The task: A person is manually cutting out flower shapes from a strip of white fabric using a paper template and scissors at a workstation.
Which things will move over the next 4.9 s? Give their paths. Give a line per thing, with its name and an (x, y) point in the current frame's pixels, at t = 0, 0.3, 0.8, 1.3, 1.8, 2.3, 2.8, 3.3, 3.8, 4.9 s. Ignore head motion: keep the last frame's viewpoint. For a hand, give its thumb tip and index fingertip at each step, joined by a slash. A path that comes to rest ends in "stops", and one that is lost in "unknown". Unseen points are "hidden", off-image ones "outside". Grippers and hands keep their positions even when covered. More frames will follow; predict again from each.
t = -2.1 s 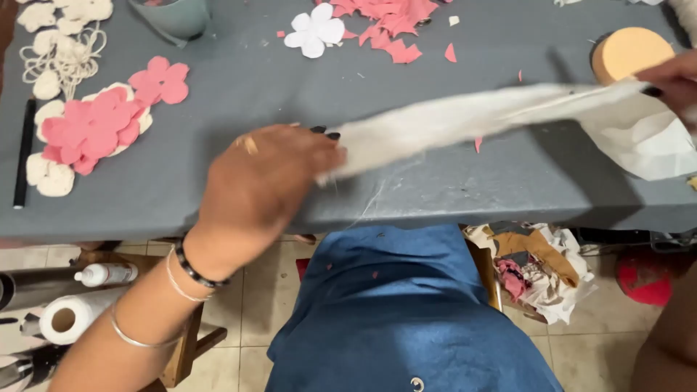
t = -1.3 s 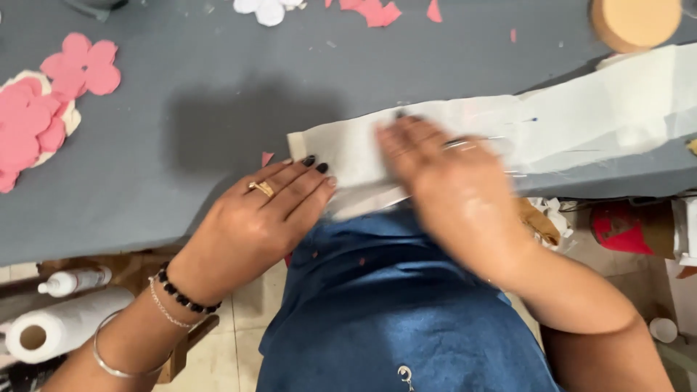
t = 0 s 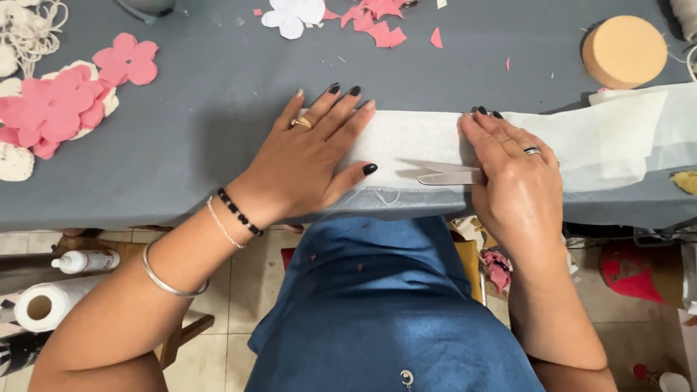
long white fabric strip: (577, 142) (568, 158) (502, 152) (502, 152) (502, 152) (502, 152) (502, 152) (502, 152) (502, 152) (476, 120)
silver metal scissors: (468, 175) (485, 170) (523, 100) (487, 53) (495, 50) stops
grey mate cup with red straw: (147, 8) (147, 8) (197, 70) (262, 151) (350, 259) (438, 312) (412, 308) (402, 299) (158, 33) hidden
left hand: (367, 167)/(372, 108) (361, 180)/(354, 109) (224, 30)/outside unknown
right hand: (494, 178)/(465, 122) (502, 167)/(473, 118) (536, 81)/(514, 43) (514, 51)/(497, 16) (571, 122)/(564, 120) (522, 127)/(519, 131) (522, 129)/(520, 131) (524, 131)/(522, 133) (523, 133)/(520, 133) (477, 164)/(482, 153)

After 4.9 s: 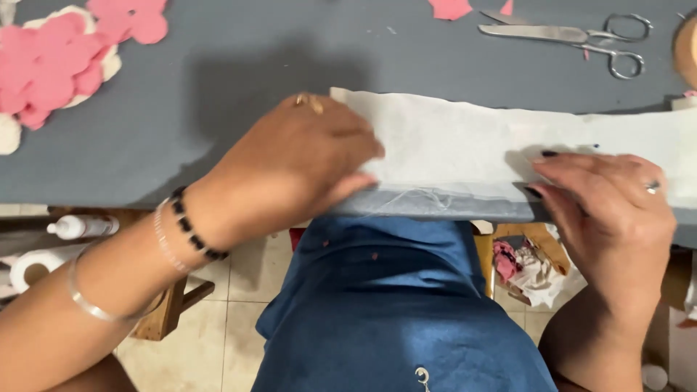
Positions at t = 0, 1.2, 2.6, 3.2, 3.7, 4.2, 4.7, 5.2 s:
long white fabric strip: (566, 139) (562, 143) (642, 155) (653, 190) (411, 113) (496, 59) (513, 149) (513, 148)
left hand: (376, 177)/(370, 157) (340, 144)/(361, 141) (331, 219)/(350, 206) (206, 119)/(263, 63) unknown
right hand: (534, 177)/(543, 166) (550, 167)/(554, 165) outside/(686, 140) (559, 204)/(633, 117) (668, 162)/(657, 139) outside outside (556, 170)/(553, 138)

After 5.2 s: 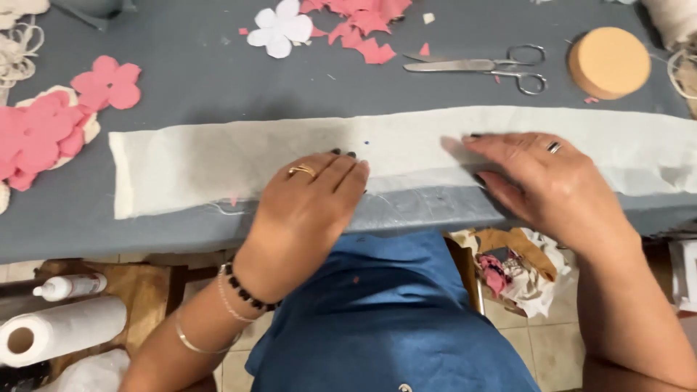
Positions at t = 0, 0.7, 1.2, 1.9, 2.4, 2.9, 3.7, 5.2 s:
long white fabric strip: (414, 150) (384, 166) (374, 140) (380, 146) (394, 149) (429, 146) (415, 149) (428, 151)
blue-headed sewing pin: (362, 143) (351, 140) (419, 129) hidden hidden hidden hidden hidden
left hand: (348, 178)/(362, 167) (327, 171)/(345, 162) (328, 164)/(338, 158) (325, 172)/(338, 171) (333, 182)/(343, 176) (392, 150)/(423, 106) (361, 172)/(386, 143) (403, 171)/(418, 124)
right hand: (481, 170)/(470, 144) (365, 141)/(367, 132) (437, 150)/(416, 152) (493, 141)/(477, 147) (513, 164)/(483, 168) (509, 168)/(486, 167) (524, 170)/(505, 177) (516, 173)/(496, 181)

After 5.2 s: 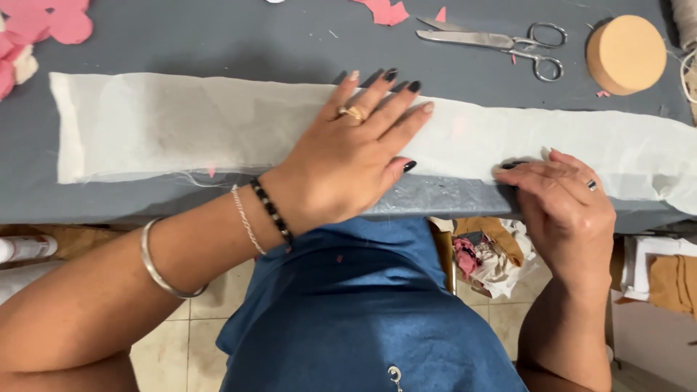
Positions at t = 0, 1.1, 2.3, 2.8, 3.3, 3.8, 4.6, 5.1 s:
long white fabric strip: (436, 139) (449, 139) (441, 138) (445, 142) (449, 139) (447, 142) (456, 136) (508, 132)
blue-headed sewing pin: hidden (478, 131) (483, 122) (488, 120) (492, 127) (507, 132) stops
left hand: (406, 160)/(430, 108) (431, 159)/(426, 126) (441, 116)/(412, 92) (442, 114)/(422, 105) (449, 114)/(446, 120) (452, 122)/(450, 128) (158, 106)/(132, 114) (255, 130)/(253, 77)
right hand: (526, 172)/(504, 178) (508, 95)/(525, 83) (465, 130)/(472, 121) (461, 126)/(469, 125) (464, 136)/(475, 125) (530, 113)/(538, 87) unknown

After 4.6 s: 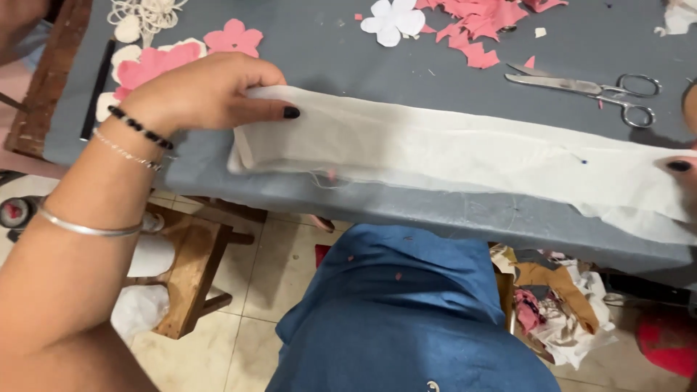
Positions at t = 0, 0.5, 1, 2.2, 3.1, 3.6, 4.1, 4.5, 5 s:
long white fabric strip: (534, 163) (604, 175) (597, 161) (575, 176) (591, 172) (581, 177) (577, 179) (587, 175) (580, 179)
left hand: (292, 114)/(273, 118) (357, 141)/(365, 99) (349, 168)/(375, 168) (322, 178)/(347, 168) (457, 192)/(459, 150) (446, 204)/(444, 141) (379, 189)/(354, 123) (356, 172)/(346, 116) (381, 181)/(365, 93)

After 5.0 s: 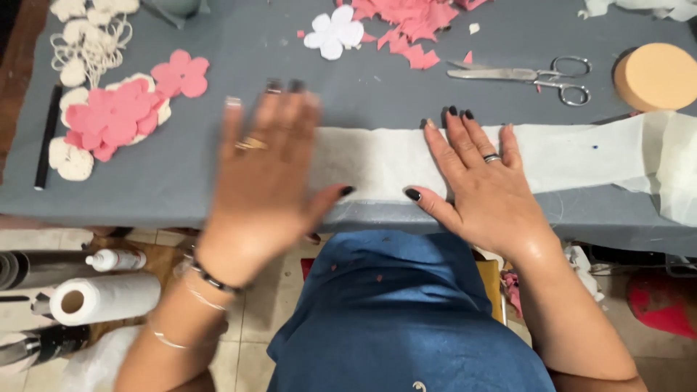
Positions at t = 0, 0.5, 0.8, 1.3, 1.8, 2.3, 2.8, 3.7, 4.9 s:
round peach-colored box: (656, 76) (656, 76) (656, 76) (656, 76) (656, 76) (656, 76) (696, 57) (654, 59) hidden
white paper flower template: (333, 33) (333, 33) (333, 33) (333, 33) (333, 33) (333, 33) (333, 33) (332, 34) (320, 112)
left hand: (348, 186)/(319, 104) (373, 183)/(380, 135) (373, 186)/(377, 138) (372, 192)/(373, 141) (376, 189)/(379, 139) (380, 189)/(386, 135) (382, 190)/(389, 136) (374, 190)/(374, 140) (383, 189)/(375, 145)
right hand: (415, 190)/(428, 125) (415, 191)/(426, 126) (419, 200)/(428, 129) (468, 142)/(467, 68) outside (684, 68)/(687, 34) outside (352, 26)/(379, 26) (333, 118)/(313, 88)

